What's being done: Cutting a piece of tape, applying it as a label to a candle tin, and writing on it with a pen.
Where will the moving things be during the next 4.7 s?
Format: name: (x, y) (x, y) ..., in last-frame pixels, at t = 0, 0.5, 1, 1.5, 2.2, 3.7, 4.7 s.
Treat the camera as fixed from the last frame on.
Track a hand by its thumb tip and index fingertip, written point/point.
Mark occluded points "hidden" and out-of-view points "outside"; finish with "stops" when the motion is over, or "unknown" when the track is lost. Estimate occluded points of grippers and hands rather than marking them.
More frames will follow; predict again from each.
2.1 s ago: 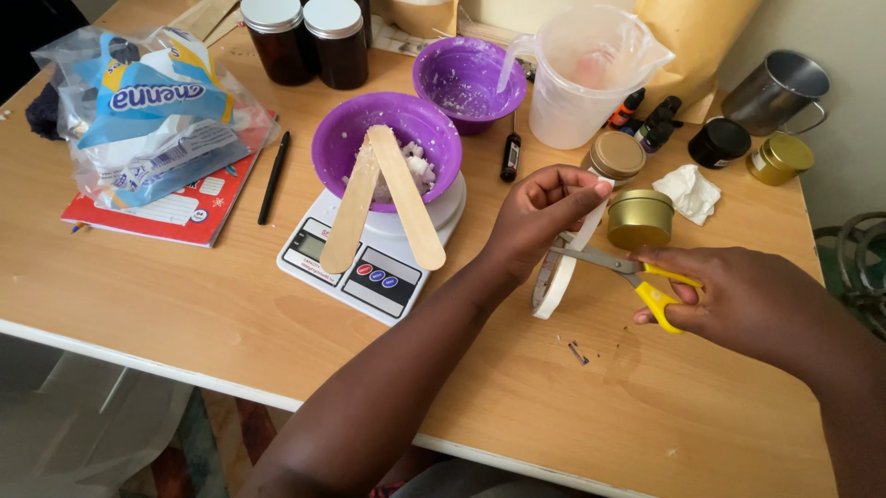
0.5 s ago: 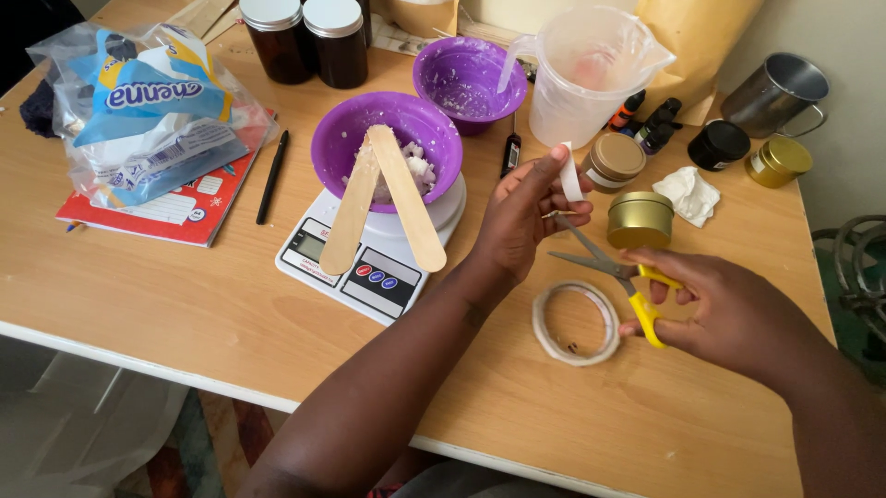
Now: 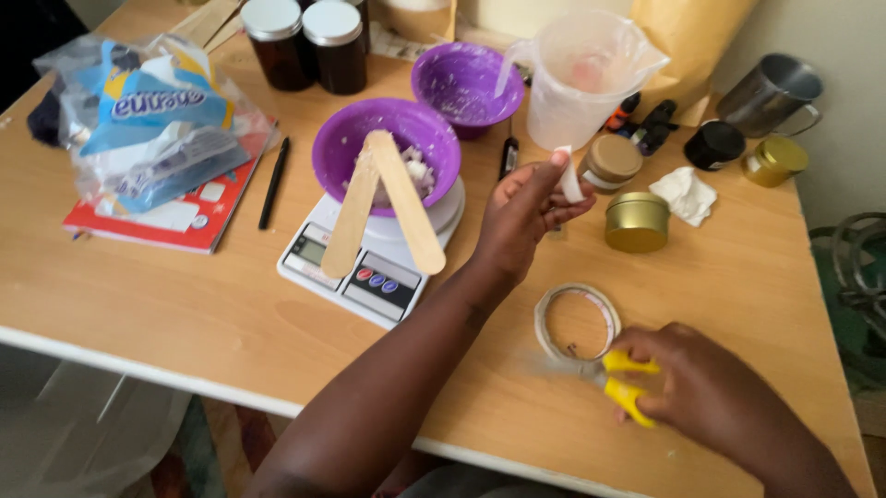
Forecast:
yellow-handled scissors: (599, 369) (608, 386) (601, 389) stops
strip of white tape: (569, 176) (597, 187) (622, 228) (630, 250) (675, 254) (608, 261) (609, 257)
left hand: (560, 156)/(576, 178) (598, 185)/(590, 181) (647, 267)/(613, 188) (649, 276)/(640, 218) (651, 297)/(637, 192) (621, 240)/(605, 248) (613, 242)/(599, 241)
right hand: (628, 417)/(610, 362) (618, 419)/(609, 388) (674, 298)/(670, 301) (657, 271)/(654, 279) (683, 263)/(681, 263) (621, 259)/(625, 259) (615, 266)/(619, 264)

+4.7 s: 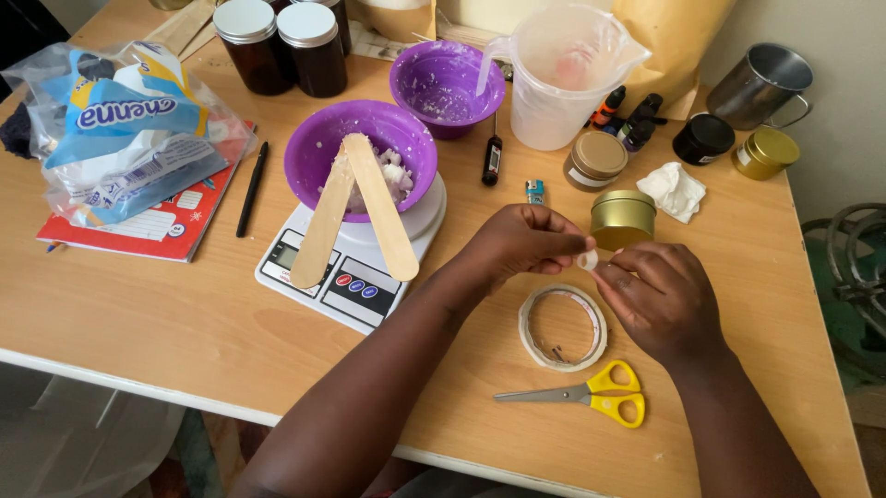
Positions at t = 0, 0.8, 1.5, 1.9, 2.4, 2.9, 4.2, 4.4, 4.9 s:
strip of white tape: (588, 259) (621, 243) (668, 221) (636, 246) (609, 256) (601, 261) (627, 241) (634, 234) (637, 231)
left hand: (592, 243)/(580, 242) (596, 268)/(598, 256) (614, 233)/(596, 220) (635, 194)/(620, 239) (618, 230)/(601, 262) (620, 239)/(603, 256) (619, 245)/(612, 240) (616, 252)/(616, 238) (611, 248)/(599, 244)
right hand: (594, 268)/(598, 266) (654, 233)/(654, 242) (677, 231)/(679, 233) (655, 246)/(658, 248) (631, 259)/(628, 256) (628, 261)/(624, 269) (630, 246)/(636, 247) (651, 234)/(659, 237) (675, 228)/(674, 234)

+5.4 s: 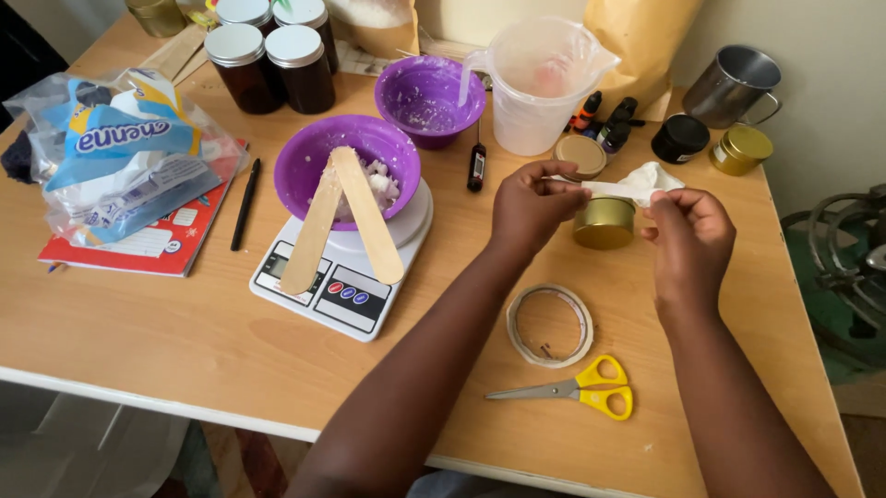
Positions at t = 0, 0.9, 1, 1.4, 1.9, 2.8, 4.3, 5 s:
strip of white tape: (612, 190) (617, 215) (611, 220) (607, 226) (592, 225) (614, 205) stops
left hand: (589, 192)/(578, 170) (622, 194)/(613, 199) (607, 186)/(602, 218) (603, 199)/(595, 231) (597, 207)/(584, 223) (585, 217)/(576, 199) (579, 200)/(569, 199) (579, 204)/(571, 201)
right hand: (657, 198)/(661, 200) (624, 217)/(630, 219) (620, 221)/(625, 220) (619, 224)/(621, 228) (615, 223)/(615, 231) (646, 215)/(652, 214) (644, 200)/(646, 207) (641, 203)/(644, 211)

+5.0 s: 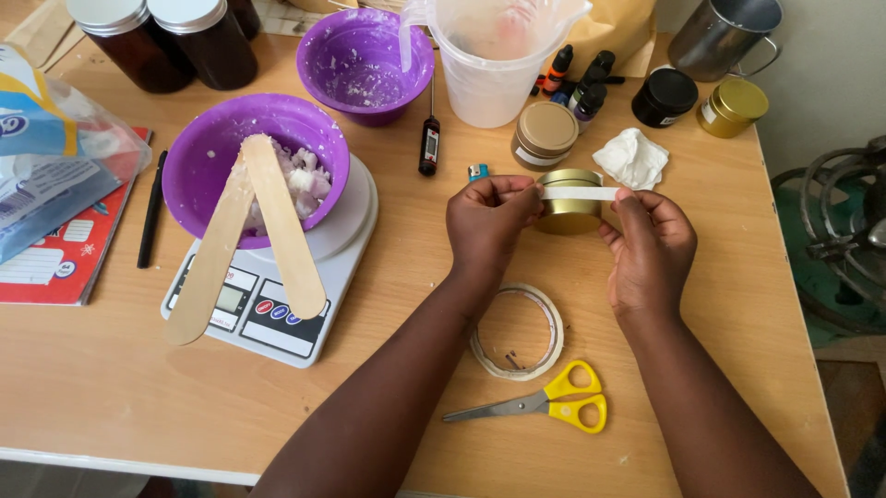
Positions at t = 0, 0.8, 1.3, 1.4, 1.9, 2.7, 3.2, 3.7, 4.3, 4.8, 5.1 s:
strip of white tape: (579, 194) (578, 193) (575, 190) (576, 190) (578, 191) (587, 195) (585, 192) (592, 205) (596, 213) stops
gold candle tin: (570, 202) (570, 202) (570, 202) (570, 202) (574, 198) (583, 199) (580, 189) (589, 192) (597, 194) (584, 195) (583, 196)
left hand: (543, 193)/(534, 188) (548, 192)/(539, 187) (546, 190)/(539, 185) (547, 190)/(540, 185) (549, 193)/(542, 188) (563, 193)/(558, 174) (576, 185)/(560, 165) (563, 197)/(556, 169) (553, 178)/(554, 161) (577, 214)/(564, 166) (574, 209)/(566, 164)
right hand: (614, 189)/(619, 197) (612, 189)/(619, 197) (603, 190)/(611, 199) (603, 191)/(611, 200) (605, 194)/(612, 202) (615, 196)/(635, 187) (615, 184)/(617, 169) (638, 184)/(626, 156) (598, 196)/(616, 156) (617, 189)/(601, 157) (632, 180)/(611, 167)

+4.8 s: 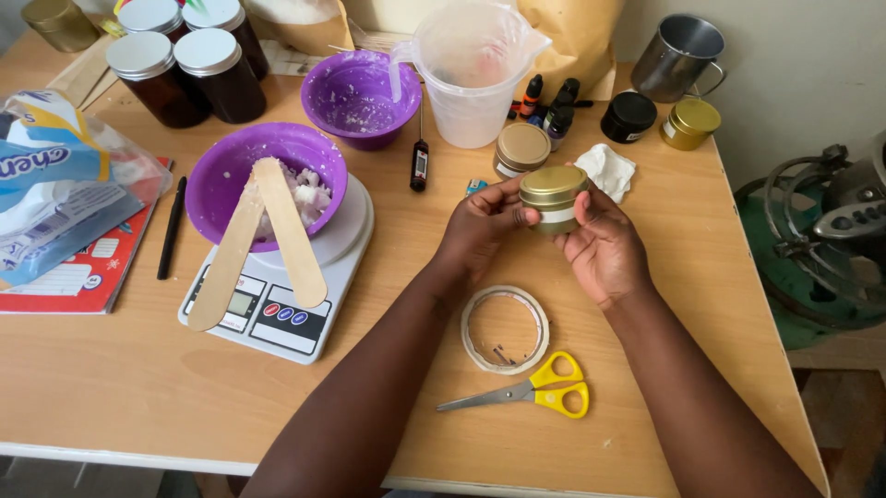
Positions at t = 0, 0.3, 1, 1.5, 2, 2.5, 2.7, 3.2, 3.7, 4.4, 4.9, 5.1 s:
yellow-handled scissors: (530, 390) (530, 390) (530, 390) (530, 390) (530, 390) (527, 372) (548, 303) (543, 249) (542, 256) (538, 269) stops
roll of white tape: (504, 329) (504, 329) (504, 329) (507, 343) (546, 239) (546, 205) stops
strip of white tape: (556, 216) (561, 214) (536, 267) (482, 228) (425, 188) (434, 202) (412, 194) (443, 202) (513, 229) (527, 235) stops
gold candle tin: (555, 199) (555, 200) (552, 237) (439, 187) (438, 193) (442, 204) (429, 193) (452, 201) (510, 225) (522, 225) (533, 228) (534, 222)
left hand: (549, 214)/(536, 175) (546, 211)/(538, 173) (503, 186)/(552, 185) (384, 172)/(453, 167) (406, 165)/(442, 170) (408, 179)/(446, 191) (391, 166)/(455, 178) (421, 173)/(456, 182) (504, 214)/(507, 195) (503, 222)/(516, 188) (513, 230)/(515, 194) (489, 197)/(516, 191)
right hand: (581, 191)/(568, 166) (595, 184)/(578, 174) (575, 219)/(567, 215) (480, 359)/(474, 315) (579, 234)/(580, 209) (499, 388)/(512, 370) (522, 301)/(526, 299) (530, 245)/(532, 232) (527, 229)/(532, 194) (564, 223)/(559, 197) (545, 232)/(551, 193) (556, 224)/(553, 186)

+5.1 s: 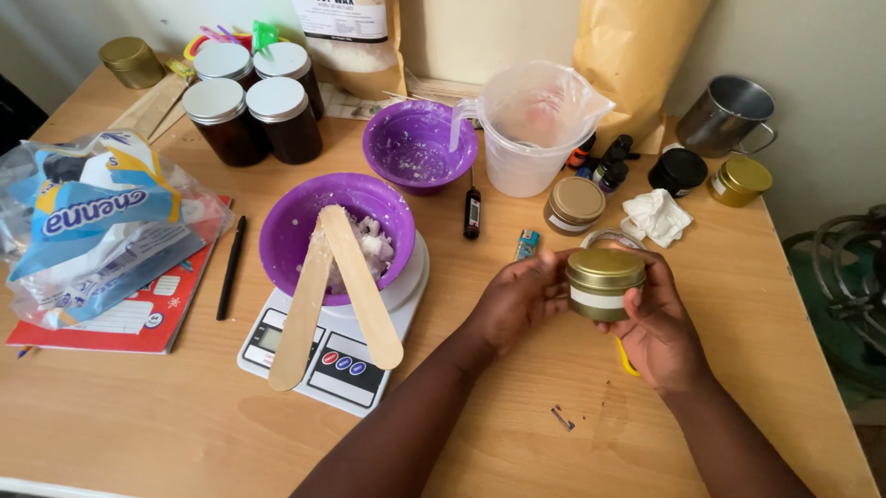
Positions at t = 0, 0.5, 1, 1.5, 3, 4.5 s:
strip of white tape: (597, 299) (538, 252) (541, 262) (551, 260) (573, 265) (579, 272)
gold candle tin: (605, 284) (548, 253) (544, 258) (552, 257) (563, 263) (578, 269)
clear plastic measuring jug: (532, 129) (532, 129) (524, 136) (495, 152) stops
left hand: (559, 255)/(583, 249) (507, 249)/(543, 235) (499, 258)/(545, 231) (516, 254)/(545, 239) (540, 264)/(551, 241) (554, 269)/(572, 241)
right hand: (631, 288)/(622, 247) (624, 270)/(623, 253) (549, 158)/(548, 152) (610, 119)/(612, 114) (822, 215)/(813, 220) (586, 291)/(590, 280)

